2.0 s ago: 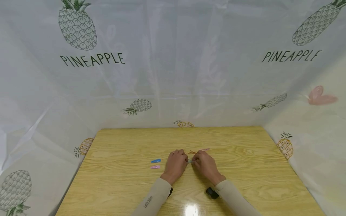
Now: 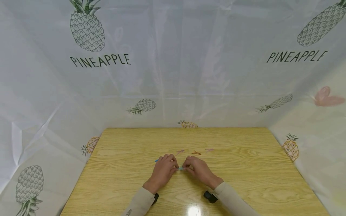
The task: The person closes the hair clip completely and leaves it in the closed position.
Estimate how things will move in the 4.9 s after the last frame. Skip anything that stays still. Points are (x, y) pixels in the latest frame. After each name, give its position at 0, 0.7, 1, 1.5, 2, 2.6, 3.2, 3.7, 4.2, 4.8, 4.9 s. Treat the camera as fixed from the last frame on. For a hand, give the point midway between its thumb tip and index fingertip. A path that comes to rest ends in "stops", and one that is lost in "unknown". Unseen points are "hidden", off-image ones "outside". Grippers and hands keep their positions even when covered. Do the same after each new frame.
light blue hair clip: (181, 169) (181, 171) (181, 171) (180, 172) (179, 170) (178, 169) (177, 166) (176, 164) (173, 163) stops
left hand: (178, 173) (178, 175) (177, 176) (177, 176) (176, 175) (176, 173) (174, 171) (173, 168) (171, 167) (169, 165) (169, 165)
right hand: (184, 173) (184, 175) (183, 175) (182, 176) (181, 174) (180, 173) (180, 170) (178, 168) (175, 167) (174, 165) (174, 164)

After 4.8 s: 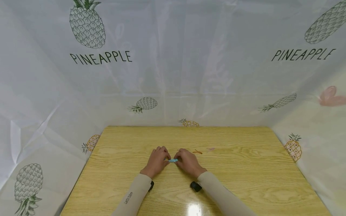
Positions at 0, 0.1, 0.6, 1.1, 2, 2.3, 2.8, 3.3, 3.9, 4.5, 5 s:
pink hair clip: (182, 150) (182, 150) (182, 150) (182, 150) (182, 150) (182, 150) (181, 151) (181, 152) (179, 156) (177, 159) (177, 161)
left hand: (170, 164) (170, 164) (170, 162) (170, 160) (180, 156) (181, 156) (182, 156) (181, 154) (179, 159) (176, 162) (174, 164)
right hand: (175, 164) (175, 163) (174, 161) (179, 157) (187, 152) (185, 152) (184, 153) (184, 156) (182, 159) (181, 162) (181, 164)

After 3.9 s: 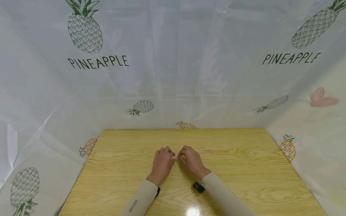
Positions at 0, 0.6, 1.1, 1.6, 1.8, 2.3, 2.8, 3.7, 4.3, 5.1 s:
pink hair clip: (176, 158) (174, 160) (174, 162) (174, 164) (174, 165) (174, 167) (175, 169) (173, 170) (172, 170) (170, 167)
left hand: (176, 160) (173, 164) (171, 166) (171, 169) (171, 170) (171, 172) (171, 173) (171, 175) (170, 174) (169, 171)
right hand: (179, 161) (178, 164) (178, 165) (178, 167) (178, 169) (178, 170) (177, 172) (175, 173) (174, 173) (173, 170)

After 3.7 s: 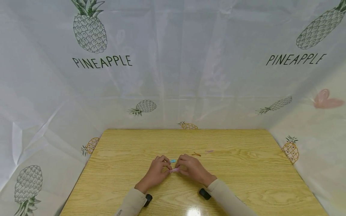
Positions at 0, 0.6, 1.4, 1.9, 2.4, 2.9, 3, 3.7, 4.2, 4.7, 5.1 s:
left hand: (173, 175) (172, 174) (171, 171) (171, 171) (171, 171) (171, 171) (172, 170) (181, 166) (186, 164) (190, 161) (192, 160)
right hand: (177, 173) (176, 174) (174, 170) (174, 170) (174, 169) (175, 169) (176, 168) (188, 162) (197, 159) (200, 158) (201, 158)

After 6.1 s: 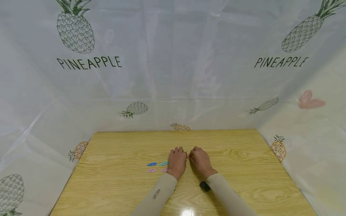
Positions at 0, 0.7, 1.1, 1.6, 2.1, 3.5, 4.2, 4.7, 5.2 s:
orange hair clip: (188, 157) (182, 160) (178, 162) (176, 165) (175, 166) (177, 173) (177, 174) (177, 173) (178, 171)
left hand: (187, 161) (182, 163) (179, 165) (174, 168) (174, 169) (174, 178) (175, 179) (176, 178) (178, 175)
right hand: (191, 160) (186, 163) (182, 166) (180, 168) (179, 168) (179, 176) (180, 177) (179, 177) (180, 174)

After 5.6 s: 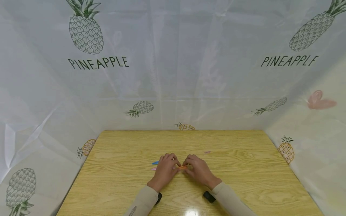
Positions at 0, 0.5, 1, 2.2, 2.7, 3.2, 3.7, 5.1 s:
left hand: (181, 171) (180, 168) (180, 166) (181, 165) (189, 162) (195, 161) (200, 160) (206, 163)
right hand: (184, 171) (182, 167) (183, 165) (183, 165) (192, 159) (204, 156) (210, 156) (209, 158)

